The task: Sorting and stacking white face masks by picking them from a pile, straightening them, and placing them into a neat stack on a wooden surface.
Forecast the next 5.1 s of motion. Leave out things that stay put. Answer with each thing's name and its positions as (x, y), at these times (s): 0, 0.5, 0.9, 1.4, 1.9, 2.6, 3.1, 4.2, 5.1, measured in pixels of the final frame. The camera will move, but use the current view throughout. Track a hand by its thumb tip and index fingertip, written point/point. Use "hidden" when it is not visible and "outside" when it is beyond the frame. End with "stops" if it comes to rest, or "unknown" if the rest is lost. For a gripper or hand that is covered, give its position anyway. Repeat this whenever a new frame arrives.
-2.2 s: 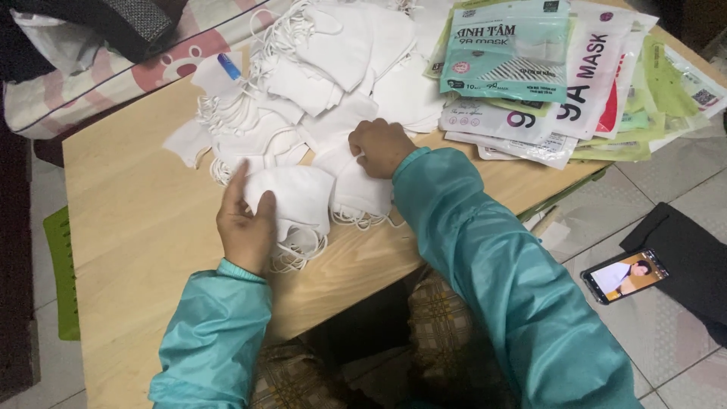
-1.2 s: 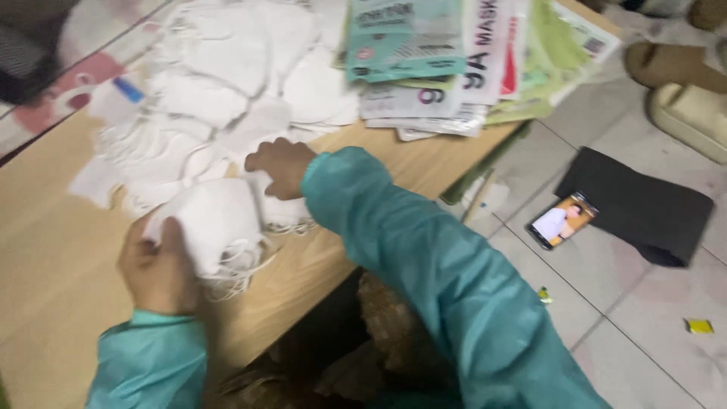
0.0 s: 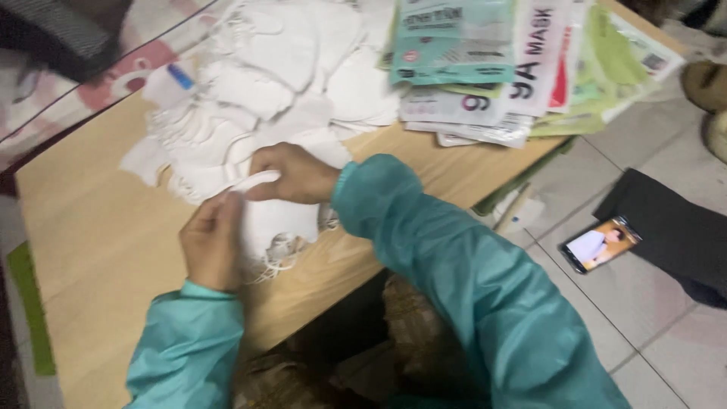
stack of white face masks: (273, 236) (252, 211) (250, 214) (257, 238) (258, 218) (253, 217) (263, 232) (234, 233) (242, 224)
white face mask: hidden (320, 182) (313, 174) (267, 203) hidden hidden hidden hidden hidden
white face mask: hidden hidden hidden hidden (321, 182) (286, 119) (253, 201) hidden hidden
white face mask: hidden hidden hidden hidden hidden (301, 198) (301, 198) (244, 199) hidden
left hand: (233, 198)/(232, 195) (207, 203)/(200, 193) (208, 210)/(210, 188) (201, 189)/(219, 186) (220, 203)/(196, 181) (214, 204)/(213, 191) (224, 198)/(221, 195) (175, 201)/(193, 199) (205, 225)/(207, 208)
right hand: (250, 197)/(253, 183) (314, 185)/(312, 148) (315, 150)/(311, 130) (275, 198)/(265, 179) (305, 176)/(304, 141) (304, 105)/(305, 95) (269, 174)/(266, 168) (239, 188)/(237, 178) (300, 184)/(298, 165)

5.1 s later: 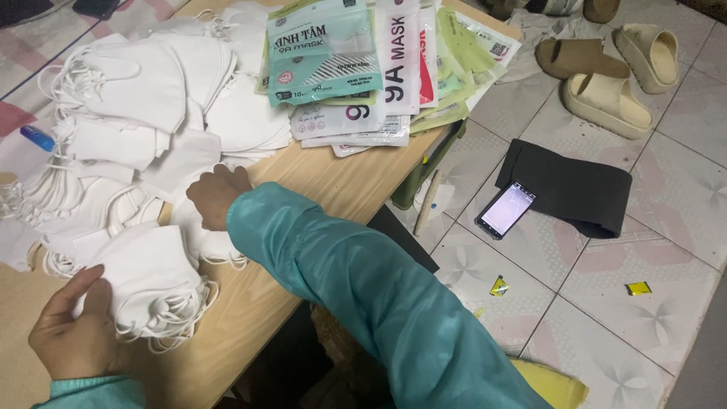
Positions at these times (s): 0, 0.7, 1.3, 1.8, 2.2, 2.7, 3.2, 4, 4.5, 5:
stack of white face masks: (148, 282) (164, 301) (156, 277) (155, 274) (157, 280) (173, 288) (157, 295) (204, 348) (208, 346) (220, 342)
white face mask: (207, 229) (157, 275) hidden hidden hidden hidden hidden hidden hidden hidden
white face mask: hidden hidden (211, 229) (194, 207) (127, 179) (138, 266) hidden hidden hidden hidden
white face mask: hidden hidden hidden hidden hidden hidden hidden (171, 282) (169, 292) (221, 221)
left hand: (100, 295)/(97, 276) (94, 274)/(103, 274) (95, 282)/(93, 278) (101, 279)/(93, 274) (94, 283)/(87, 280) (113, 267)/(107, 266) (121, 284)/(112, 265) (160, 280)/(94, 297) (165, 285)/(118, 288) (212, 216)/(195, 208)
right hand: (209, 223)/(203, 204) (135, 270)/(135, 243) (213, 226)/(206, 194) (189, 186)/(198, 188) (158, 159)/(157, 164) (143, 238)/(137, 242) (197, 254)/(131, 261) (235, 313)/(206, 325) (237, 315)/(211, 328) (233, 327)/(238, 325)

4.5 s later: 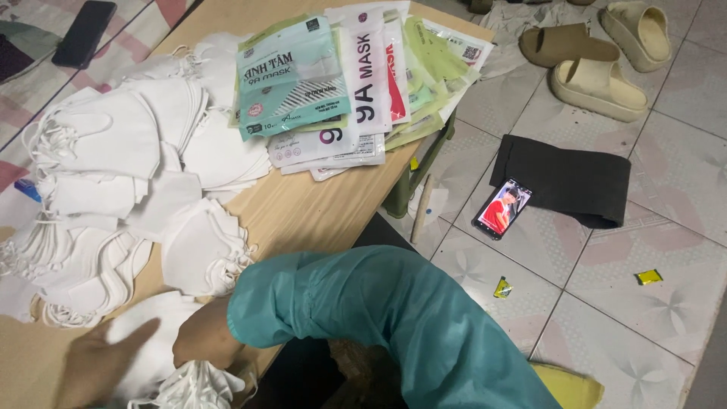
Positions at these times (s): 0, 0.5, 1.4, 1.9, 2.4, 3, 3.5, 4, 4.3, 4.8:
stack of white face masks: (195, 386) (207, 382) (150, 334) (150, 359) (151, 363) (133, 355) (142, 353) (176, 328) (161, 295) (132, 303)
white face mask: (153, 335) (195, 261) (200, 236) (200, 236) (200, 236) (200, 236) (200, 236) (200, 236) hidden hidden
left hand: (150, 328)/(106, 335) (187, 256)/(172, 249) (179, 354)/(131, 299) unknown
right hand: (222, 352)/(198, 368) (219, 364)/(225, 361) (194, 321)/(189, 307) (205, 346)/(145, 324) (197, 333)/(149, 318) (173, 360)/(113, 317) (189, 337)/(128, 317) (160, 319)/(115, 281) (127, 256)/(114, 241) (135, 276)/(118, 261)

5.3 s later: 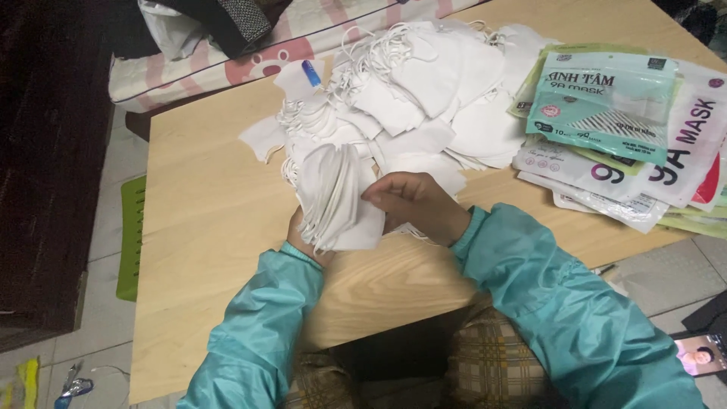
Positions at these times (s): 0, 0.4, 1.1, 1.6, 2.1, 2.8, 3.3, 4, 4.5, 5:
stack of white face masks: (337, 199) (343, 205) (342, 202) (351, 205) (353, 207) (356, 208) (358, 208) stops
right hand: (379, 199)/(368, 195) (377, 205)/(366, 188) (371, 216)/(361, 190) (375, 204)/(369, 155) (388, 192)/(373, 182) (388, 196)/(373, 171) (385, 190)/(370, 182) (389, 192)/(376, 167) (392, 198)/(382, 159) (393, 189)/(377, 179)

